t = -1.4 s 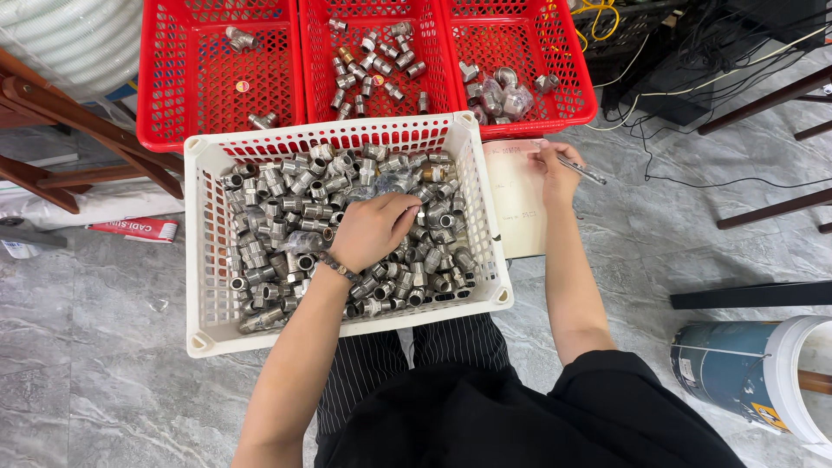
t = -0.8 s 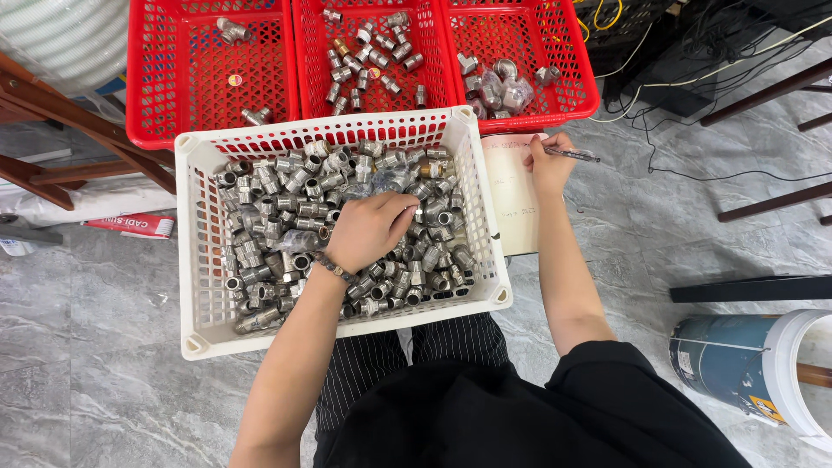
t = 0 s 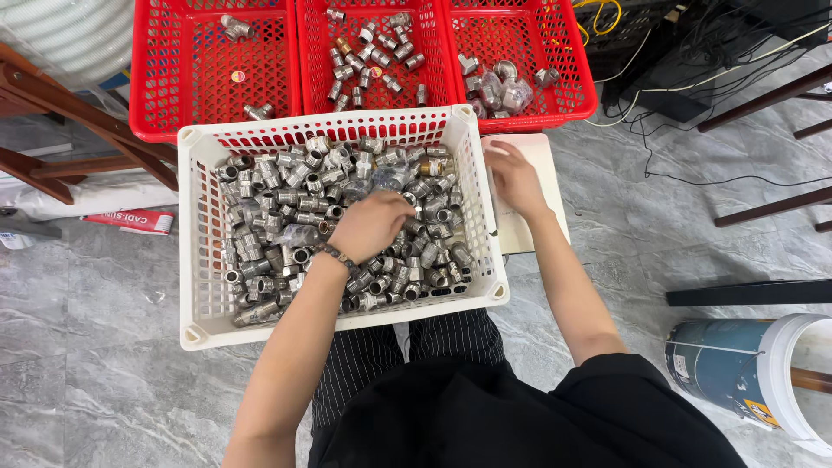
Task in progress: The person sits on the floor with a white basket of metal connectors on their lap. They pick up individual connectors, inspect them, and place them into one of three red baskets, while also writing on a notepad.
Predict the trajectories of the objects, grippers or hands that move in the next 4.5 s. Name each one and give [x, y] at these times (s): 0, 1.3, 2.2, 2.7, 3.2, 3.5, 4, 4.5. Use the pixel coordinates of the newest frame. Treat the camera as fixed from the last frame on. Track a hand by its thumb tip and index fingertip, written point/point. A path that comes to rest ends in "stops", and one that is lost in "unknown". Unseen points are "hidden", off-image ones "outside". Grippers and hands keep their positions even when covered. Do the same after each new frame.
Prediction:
metal tee connector: hidden [410, 182] [417, 210] [419, 194] [426, 183] [424, 191] [350, 75] [284, 108]
left hand: [403, 216]/[414, 216] [387, 186]/[387, 181] [402, 210]/[419, 181] [413, 207]/[408, 186] [402, 191]/[403, 171] [403, 189]/[400, 196] [412, 187]/[408, 196] [422, 209]/[410, 220]
right hand: [491, 167]/[475, 162] [422, 209]/[432, 171] [413, 219]/[415, 200] [434, 192]/[424, 169] [441, 188]/[446, 167] [446, 185]/[437, 187] [360, 78]/[348, 61] [284, 112]/[281, 112]

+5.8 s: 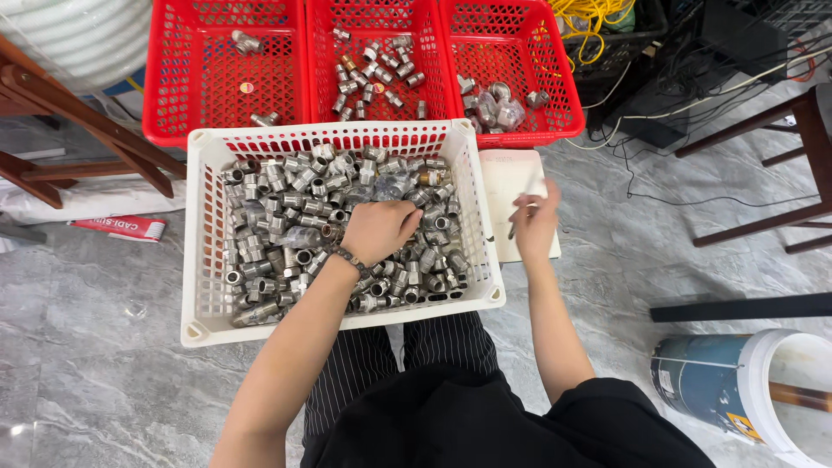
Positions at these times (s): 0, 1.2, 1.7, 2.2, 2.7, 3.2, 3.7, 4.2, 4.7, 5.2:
pen: [520, 218] [549, 203] [549, 203] [488, 238] stops
straight metal connector: hidden hidden hidden hidden [427, 243] [392, 165] [406, 178] [397, 166] [404, 167] [414, 150]
left hand: [417, 211]/[406, 227] [418, 213]/[408, 227] [417, 212]/[405, 226] [428, 248]/[433, 243] [425, 240]/[424, 240] [384, 178]/[375, 150] [395, 187]/[400, 162] [386, 181]/[379, 152] [390, 181]/[388, 156] [380, 173]/[387, 172]
right hand: [520, 199]/[541, 182] [515, 187]/[518, 195] [517, 191]/[519, 196] [496, 203]/[484, 199] [498, 179]/[490, 164] [396, 181]/[398, 152] [395, 190]/[399, 165] [405, 178]/[407, 154] [411, 179]/[416, 151] [423, 140]/[421, 143]

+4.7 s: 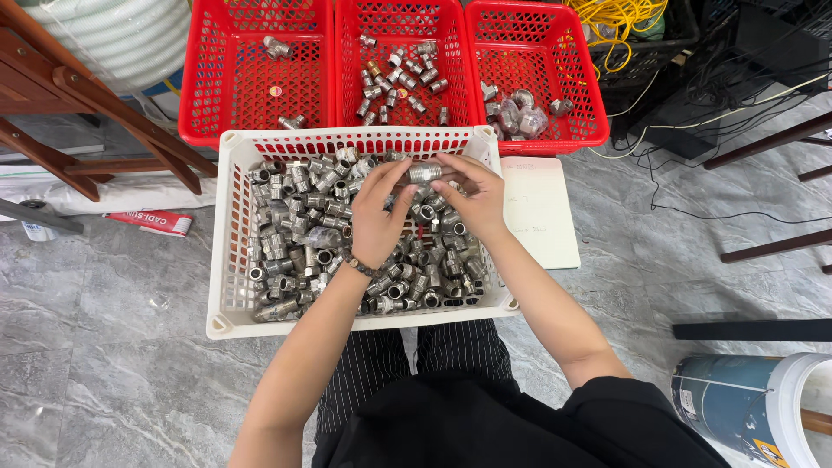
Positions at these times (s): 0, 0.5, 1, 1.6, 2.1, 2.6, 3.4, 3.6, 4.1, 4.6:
pen: [506, 245] [506, 245] [506, 245] [506, 245] [506, 245] [503, 240] [566, 190] [602, 184] [586, 188] [576, 180]
straight metal connector: [425, 173] [435, 156] [432, 103] [419, 94] stops
left hand: [411, 185]/[410, 161] [402, 178]/[408, 176] [415, 185]/[418, 182] [419, 199]/[424, 186] [413, 195]/[420, 187] [415, 195]/[422, 189] [401, 184]/[413, 183] stops
right hand: [432, 184]/[438, 157] [445, 146]/[443, 150] [429, 96]/[439, 98] [507, 96]/[508, 93] [492, 218]/[498, 199] [491, 221]/[491, 225] [545, 174]/[555, 185] [562, 172]/[564, 181] [556, 167]/[540, 167] [541, 163]/[545, 173]

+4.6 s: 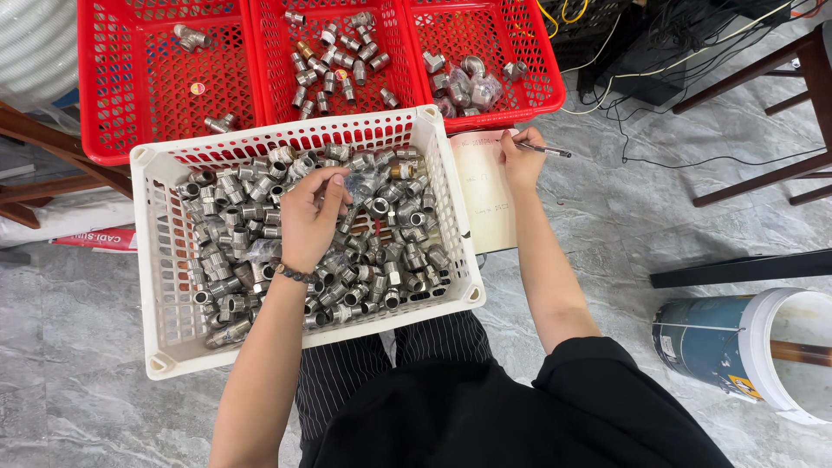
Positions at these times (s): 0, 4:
pen: [538, 147] [459, 231]
left hand: [338, 179]/[351, 177] [359, 230]/[390, 216]
right hand: [503, 132]/[508, 142] outside

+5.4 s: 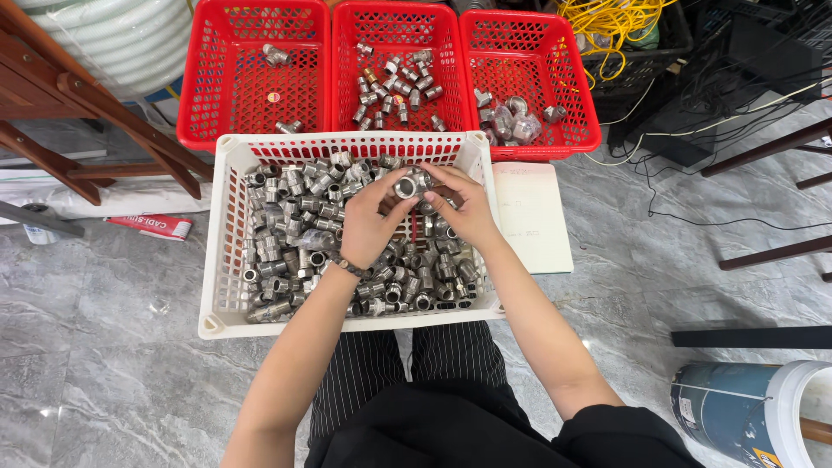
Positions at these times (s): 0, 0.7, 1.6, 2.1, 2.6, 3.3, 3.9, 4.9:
pen: [500, 245] [500, 245] [500, 245] [500, 245] [500, 245] [574, 239] [587, 253] [579, 248]
metal elbow connector: [411, 185] [417, 187] [463, 146] [539, 123] [539, 108] stops
left hand: [413, 199]/[404, 172] [416, 201]/[409, 181] [411, 195]/[407, 174] [402, 191]/[401, 174] [402, 199]/[405, 188] [404, 206]/[409, 202] [402, 205]/[408, 202] [407, 211]/[413, 209]
right hand: [426, 195]/[424, 166] [426, 193]/[429, 173] [467, 154]/[471, 145] [544, 112]/[544, 119] [497, 221]/[502, 215] [567, 246]/[555, 224] [579, 238]/[563, 233] [539, 229]/[543, 238]

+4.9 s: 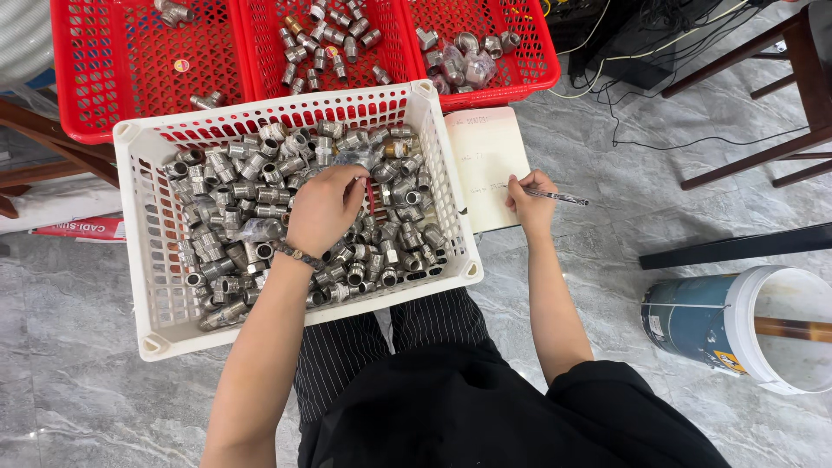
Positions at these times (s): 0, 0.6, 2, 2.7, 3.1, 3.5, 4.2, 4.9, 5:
pen: [547, 195] [546, 194] hidden hidden hidden hidden hidden [463, 211] [463, 211]
metal elbow connector: hidden hidden [403, 205] [404, 201] [415, 198] [415, 191] [433, 167] hidden hidden
left hand: [362, 182]/[368, 178] [361, 182]/[366, 179] [390, 203]/[398, 193] [395, 212]/[402, 188] [394, 208]/[398, 182] [399, 208]/[399, 185] [401, 205]/[400, 182] [389, 192]/[396, 179] [388, 194]/[395, 183]
right hand: [507, 179]/[512, 187] [511, 178]/[514, 187] [400, 219]/[403, 194] [405, 213]/[408, 181] [408, 211]/[414, 181] [414, 206]/[420, 176] [449, 159]/[442, 164] [506, 66]/[510, 69] [486, 118]/[484, 116]

